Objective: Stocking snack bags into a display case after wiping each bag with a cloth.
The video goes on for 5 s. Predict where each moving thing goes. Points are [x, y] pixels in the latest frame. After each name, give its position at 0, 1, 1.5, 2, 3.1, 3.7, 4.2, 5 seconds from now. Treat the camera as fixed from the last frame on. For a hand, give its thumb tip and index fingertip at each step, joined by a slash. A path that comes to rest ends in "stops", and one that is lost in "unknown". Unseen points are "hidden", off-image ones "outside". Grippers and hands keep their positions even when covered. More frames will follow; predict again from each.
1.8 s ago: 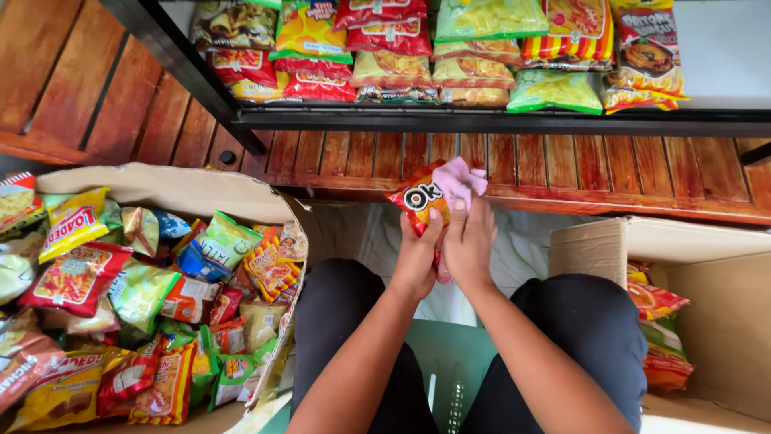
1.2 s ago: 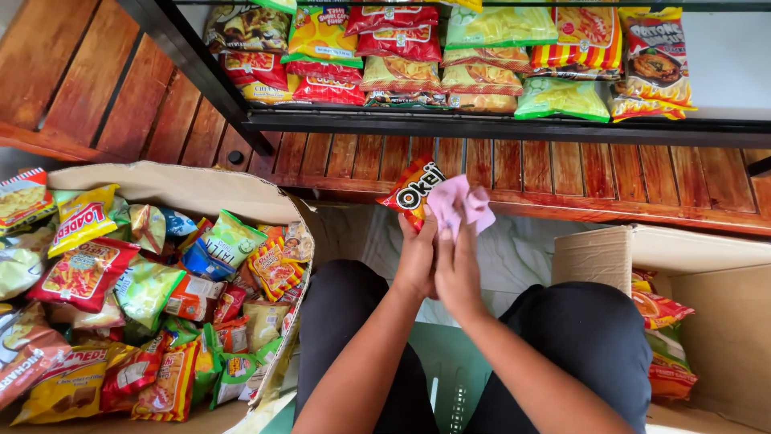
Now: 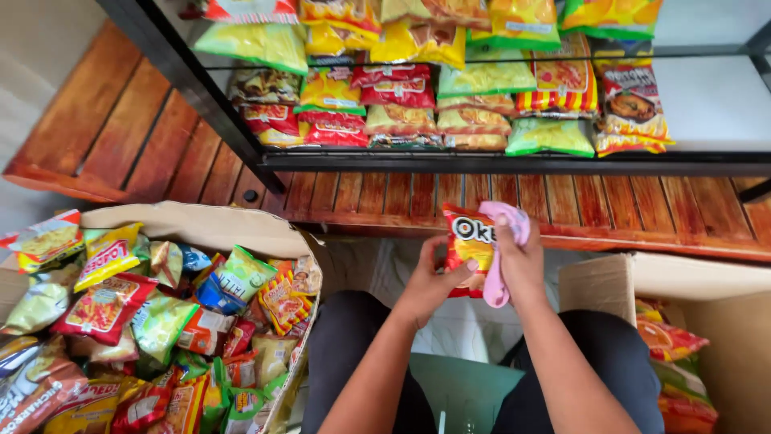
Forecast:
pink cloth: [504, 241] [534, 83] outside outside [527, 20] [249, 207] [212, 295] [241, 237]
red Okeji snack bag: [471, 247] outside outside outside outside hidden hidden hidden
light green Tater chips bag: [161, 323] [161, 323] [161, 323] [161, 323] [161, 323] [161, 323] [167, 320] [187, 285]
left hand: [472, 266]/[452, 240] [417, 32]/outside outside outside outside [206, 204]/[193, 177] [166, 338]/[156, 350] [197, 291]/[204, 280]
right hand: [495, 219]/[500, 213] [505, 95]/[522, 5] outside outside [521, 31]/outside [239, 205]/[212, 152] [198, 290]/[190, 277] [246, 232]/[216, 222]

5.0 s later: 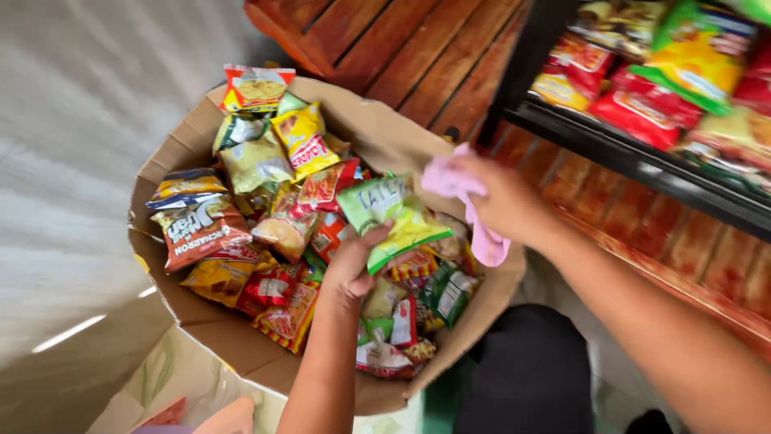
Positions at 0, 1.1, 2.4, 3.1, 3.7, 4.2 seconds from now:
pink cloth: [466, 199] outside outside outside outside outside
light green Tater chips bag: [392, 221] outside outside outside outside outside
left hand: [389, 225]/[394, 213] outside [770, 359]/outside outside outside outside
right hand: [476, 199]/[450, 167] outside outside outside outside outside

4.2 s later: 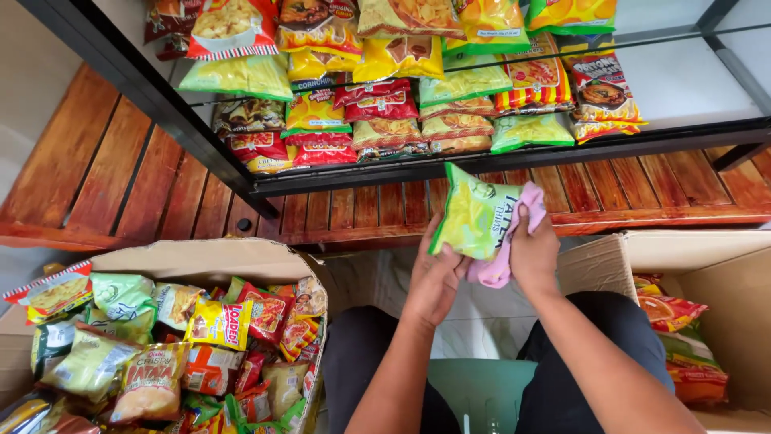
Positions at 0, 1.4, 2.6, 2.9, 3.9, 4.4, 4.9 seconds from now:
pink cloth: [512, 237] [529, 244] [498, 262] [501, 253] [467, 223] [492, 220] [517, 197]
light green Tater chips bag: [477, 215] [488, 211] [458, 232] [456, 232] [449, 264] [472, 267] [486, 252]
left hand: [451, 246]/[448, 221] [395, 224]/[425, 205] [452, 237]/[459, 226] [452, 239]/[456, 224] [463, 266]/[459, 233] [477, 277]/[468, 238] [482, 258]/[467, 235]
right hand: [522, 209]/[528, 216] [521, 209]/[518, 205] [492, 237]/[488, 238] [499, 230]/[506, 236] [477, 219]/[481, 198] [496, 201]/[492, 211] [521, 176]/[528, 189]

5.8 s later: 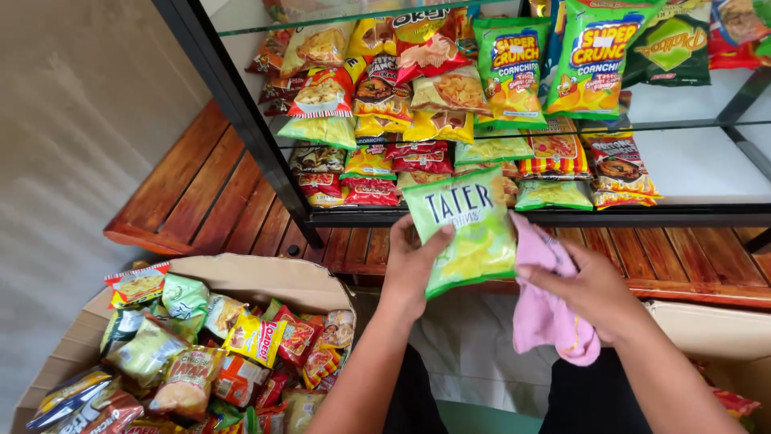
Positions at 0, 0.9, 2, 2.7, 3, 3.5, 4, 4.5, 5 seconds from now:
pink cloth: [548, 295] [479, 149] [416, 14] [425, 25] [426, 75] [317, 175] [266, 314] [280, 334] [204, 282]
light green Tater chips bag: [463, 229] [406, 71] outside outside outside hidden hidden hidden hidden
yellow Loaded snack bag: [255, 338] [255, 338] [255, 338] [255, 338] [255, 338] [240, 339] [232, 339] [244, 337] [201, 274]
left hand: [447, 229]/[421, 217] [389, 119]/[367, 79] outside [362, 14]/outside [363, 42]/outside [279, 165]/[277, 150] [239, 344]/[219, 347] [241, 335]/[254, 337] [229, 295]/[233, 283]
right hand: [525, 274]/[525, 254] [470, 107]/[470, 103] outside outside [429, 47]/[430, 38] [291, 140]/[293, 136] [253, 310]/[252, 309] [258, 328]/[252, 316] [207, 305]/[194, 264]

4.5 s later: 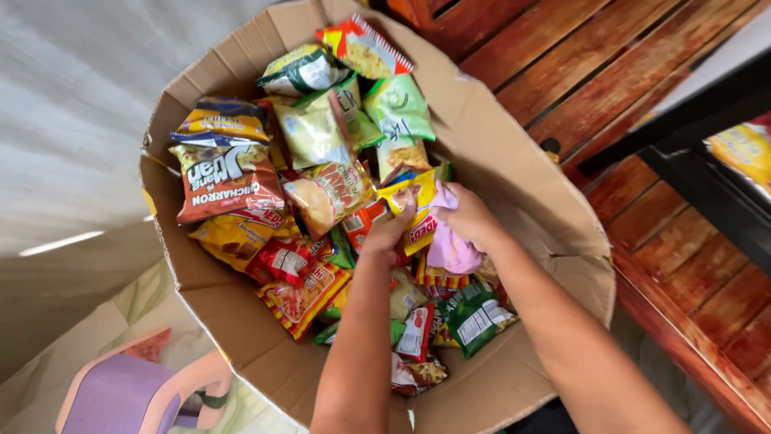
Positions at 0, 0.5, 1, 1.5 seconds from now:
pink cloth: [449, 235] [521, 235] outside outside
yellow Loaded snack bag: [416, 209] [519, 199] outside outside
left hand: [413, 200]/[418, 206] [485, 217]/[493, 188] outside outside
right hand: [434, 209]/[434, 184] [488, 268]/[543, 196] outside outside

